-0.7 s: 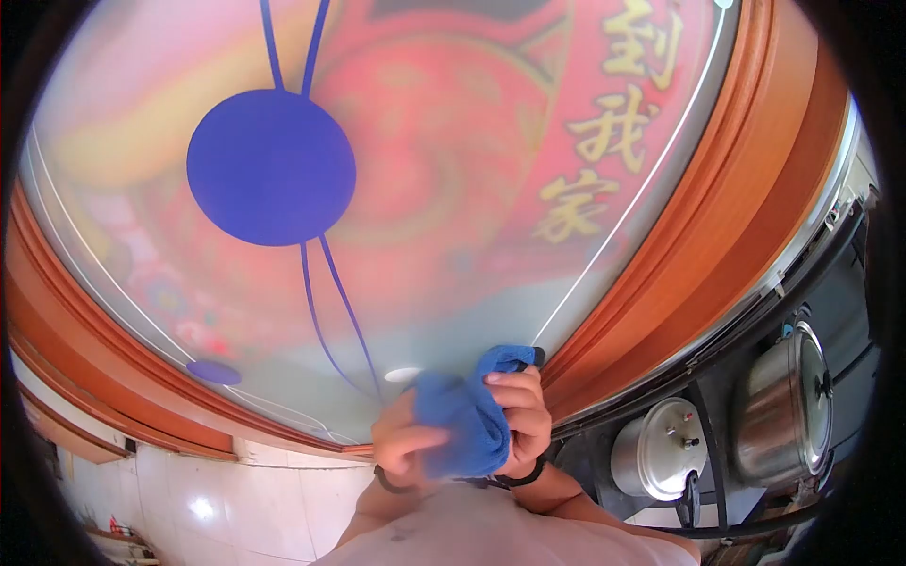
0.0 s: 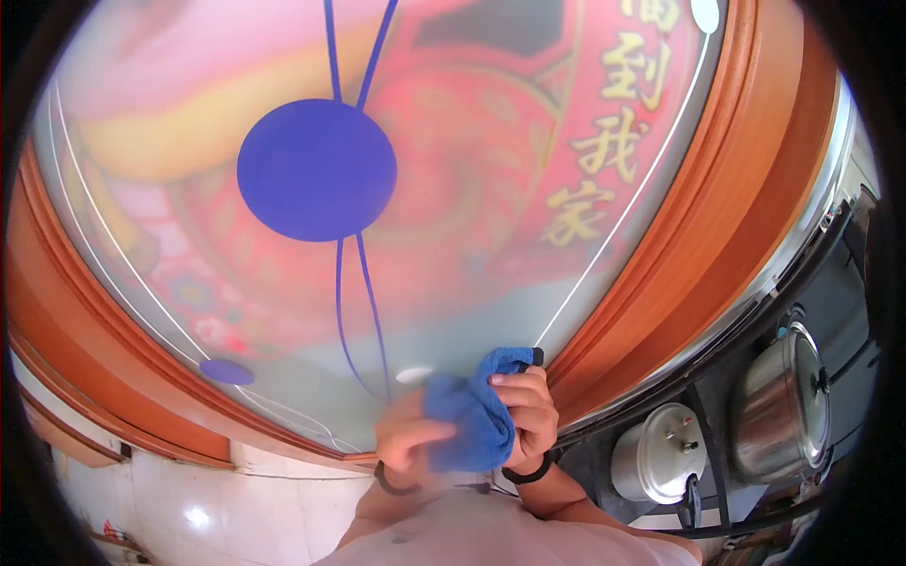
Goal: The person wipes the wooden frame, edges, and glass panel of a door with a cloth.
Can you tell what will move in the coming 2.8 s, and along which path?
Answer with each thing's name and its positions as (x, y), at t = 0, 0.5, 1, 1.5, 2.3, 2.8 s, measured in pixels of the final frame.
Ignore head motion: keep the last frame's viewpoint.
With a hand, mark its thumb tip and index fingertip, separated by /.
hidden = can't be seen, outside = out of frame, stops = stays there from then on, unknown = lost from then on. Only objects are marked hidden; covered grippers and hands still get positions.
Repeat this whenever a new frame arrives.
blue cloth: (474, 415) (474, 414) (473, 415) (474, 415) (475, 417) (434, 414)
left hand: (467, 432)/(447, 422) (463, 436)/(447, 421) (460, 435)/(446, 423) (463, 438)/(445, 424) (467, 437)/(448, 427) (423, 451)/(381, 423)
right hand: (500, 408)/(507, 417) (499, 406)/(507, 417) (499, 410)/(507, 419) (496, 409)/(504, 418) (484, 416)/(507, 419) (487, 423)/(481, 421)

